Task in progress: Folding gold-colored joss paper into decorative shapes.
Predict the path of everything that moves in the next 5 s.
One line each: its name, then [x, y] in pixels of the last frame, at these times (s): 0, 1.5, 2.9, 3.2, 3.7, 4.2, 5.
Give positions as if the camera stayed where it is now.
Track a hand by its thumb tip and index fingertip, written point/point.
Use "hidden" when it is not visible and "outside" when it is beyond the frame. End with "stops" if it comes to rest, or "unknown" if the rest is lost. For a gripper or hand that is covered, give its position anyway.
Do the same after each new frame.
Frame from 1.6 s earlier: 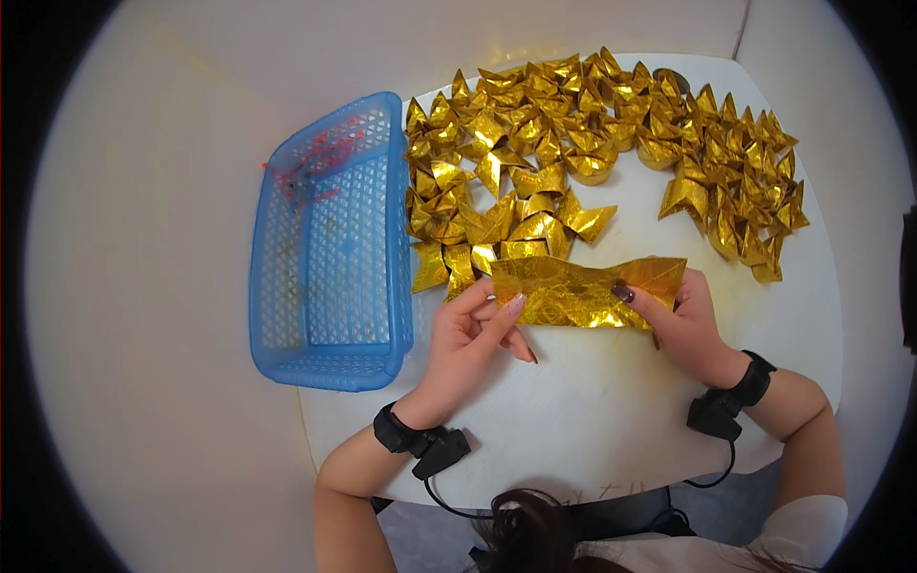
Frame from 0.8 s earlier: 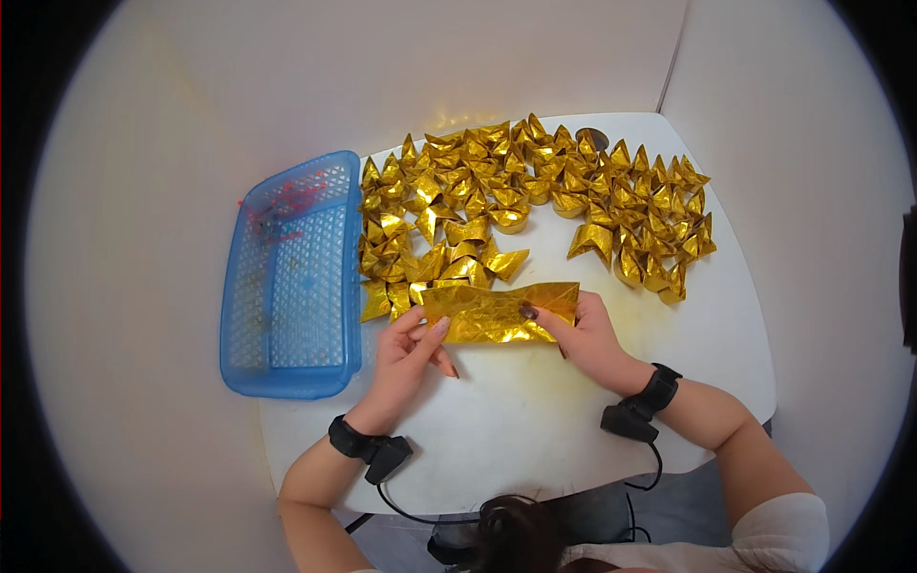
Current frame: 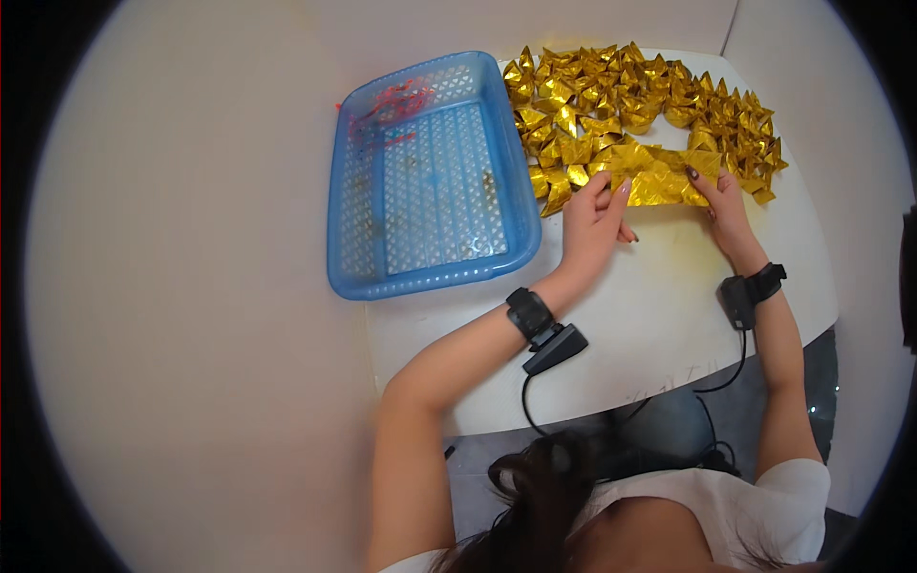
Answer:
gold joss paper sheet: [659, 176] [643, 190] [648, 187] [647, 186] [648, 196] [648, 194] [653, 200]
left hand: [631, 187]/[624, 191] [599, 196]/[596, 207] [611, 200]/[605, 201] [610, 194]/[606, 201] [610, 201]/[613, 205] [613, 211]/[606, 200] [605, 213]/[608, 202]
right hand: [692, 171]/[684, 165] [673, 188]/[662, 192] [676, 182]/[668, 182] [678, 180]/[669, 183] [677, 192]/[667, 191] [677, 193]/[668, 194] [678, 200]/[678, 190]

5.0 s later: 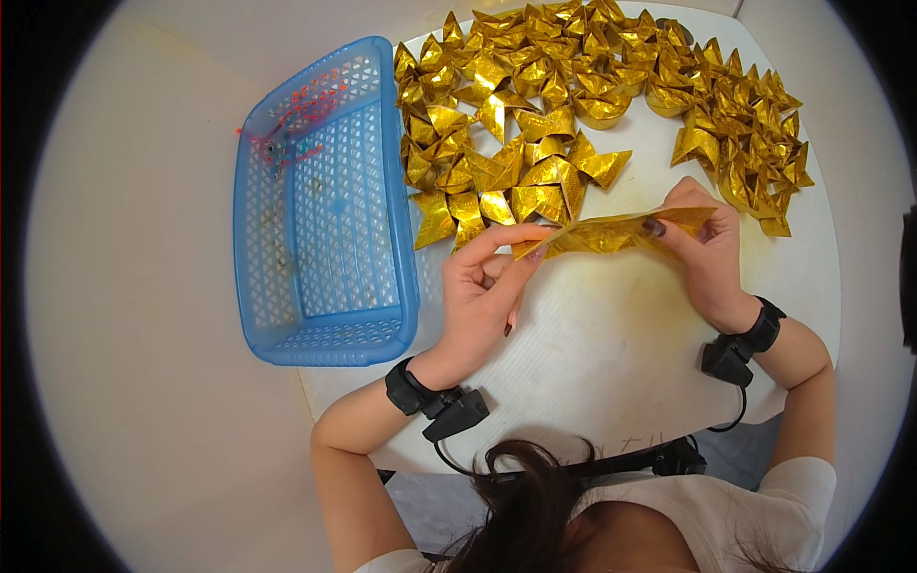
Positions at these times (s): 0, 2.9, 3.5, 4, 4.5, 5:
gold joss paper sheet: [609, 233] [603, 254] [601, 259] [601, 260] [581, 225] [578, 241]
left hand: [535, 254]/[541, 237] [523, 252]/[536, 236] [528, 257]/[548, 239] [530, 258]/[550, 240] [564, 284]/[513, 179] [542, 244]/[515, 179]
right hand: [649, 231]/[650, 218] [643, 268]/[648, 259] [643, 270]/[647, 264] [643, 271]/[647, 265] [631, 269]/[623, 249] [619, 301]/[600, 295]

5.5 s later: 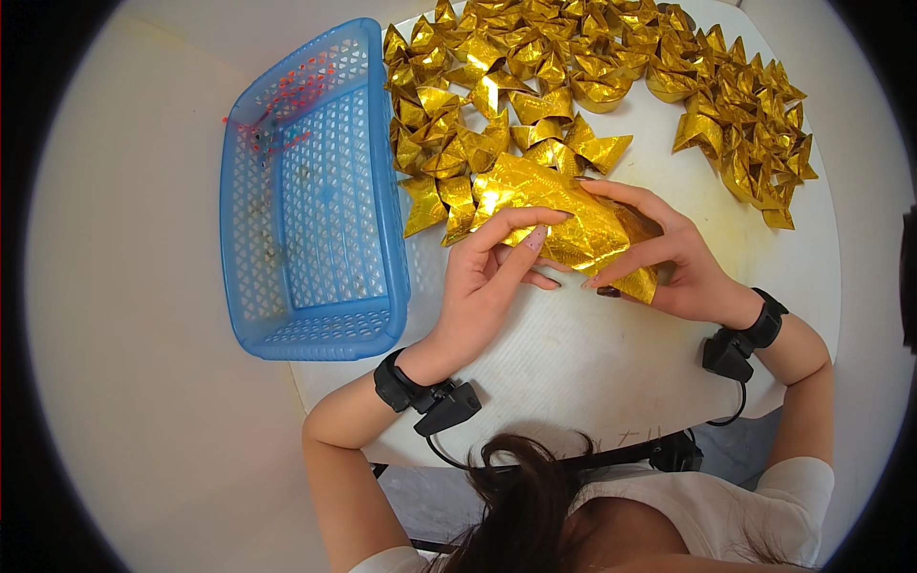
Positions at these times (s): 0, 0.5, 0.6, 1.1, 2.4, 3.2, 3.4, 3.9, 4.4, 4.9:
gold joss paper sheet: [576, 225] [575, 241] [580, 237] [548, 197] [559, 181] [552, 181] [553, 183] [552, 185] [555, 169] [553, 172]
left hand: [540, 237]/[558, 216] [566, 245]/[577, 219] [568, 243]/[577, 219] [515, 199]/[475, 144] [583, 230]/[534, 147] [560, 225]/[497, 135] [568, 228]/[508, 138] [564, 229]/[510, 140] [566, 217]/[500, 122] [562, 216]/[466, 130]
right hand: [623, 290]/[598, 284] [637, 291]/[601, 296] [639, 281]/[602, 282] [616, 249]/[591, 239] [612, 205]/[600, 157] [594, 210]/[592, 182] [599, 215]/[596, 186] [602, 216]/[591, 186] [597, 195]/[588, 177] [596, 200]/[586, 185]

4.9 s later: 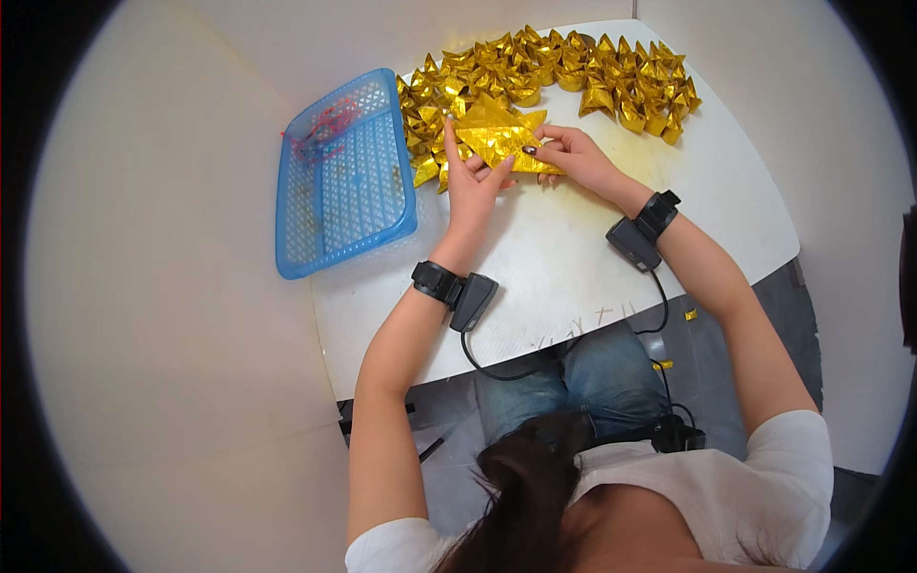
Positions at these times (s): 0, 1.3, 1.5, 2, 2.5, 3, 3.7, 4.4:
gold joss paper sheet: [502, 140] [518, 150] [519, 153] [523, 160] [529, 161] [536, 183] stops
left hand: [510, 162]/[448, 125] [522, 168]/[464, 123] [522, 171]/[474, 132] [531, 177]/[513, 146] [530, 178]/[515, 149] [532, 185]/[521, 156] [532, 184]/[523, 157] [526, 177]/[516, 159]
right hand: [531, 152]/[527, 148] [539, 147]/[529, 124] [541, 151]/[531, 128] [533, 146]/[521, 143] [541, 138]/[520, 138] [531, 162]/[509, 147] [529, 165]/[511, 152] [529, 168]/[509, 156]

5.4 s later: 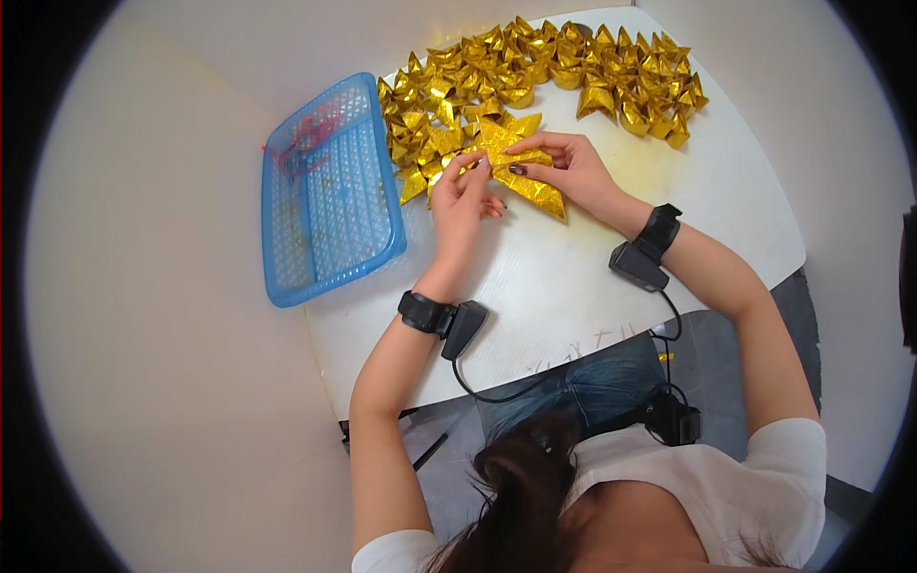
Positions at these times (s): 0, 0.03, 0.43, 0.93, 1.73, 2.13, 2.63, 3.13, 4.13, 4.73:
gold joss paper sheet: [519, 172] [518, 171] [519, 173] [512, 175] [514, 178] [514, 178] [516, 178] [516, 179] [538, 181] [533, 177]
left hand: [489, 167]/[486, 155] [486, 165]/[483, 155] [409, 232]/[418, 203] outside outside outside outside outside [520, 170]/[526, 164] [505, 162]/[497, 151]

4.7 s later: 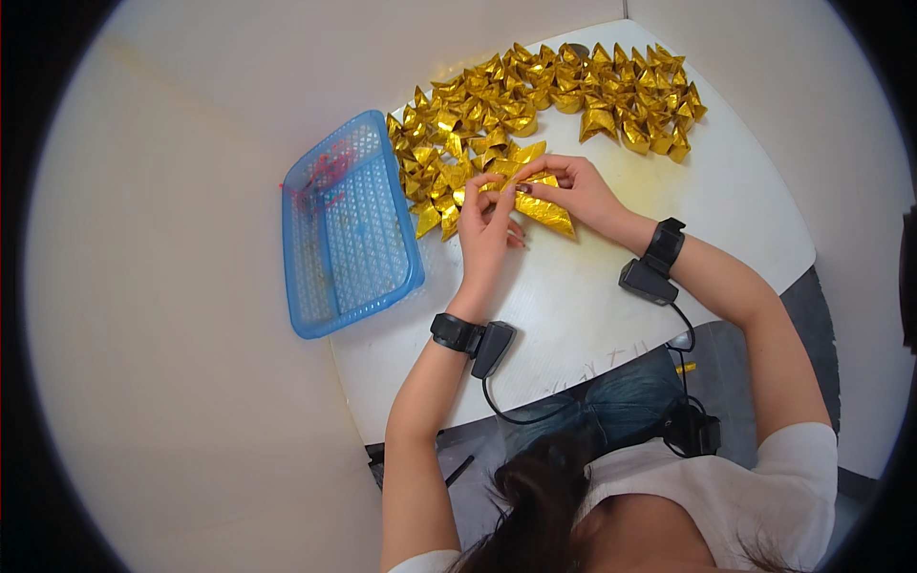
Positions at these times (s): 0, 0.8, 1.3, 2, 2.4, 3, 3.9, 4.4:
gold joss paper sheet: [539, 205] [539, 209] [539, 209] [535, 206] [532, 204] [505, 185] stops
left hand: [511, 192]/[503, 181] [519, 202]/[508, 178] [521, 202]/[507, 177] [522, 208]/[504, 175] [521, 206]/[504, 177] [505, 199]/[487, 178] [491, 193]/[452, 169] [495, 194]/[447, 167]
right hand: [529, 190]/[519, 182] [531, 195]/[521, 187] [531, 195]/[521, 188] [533, 191]/[516, 182] [530, 196]/[518, 190] [531, 210]/[514, 165] [535, 198]/[523, 175] [556, 185]/[526, 178]

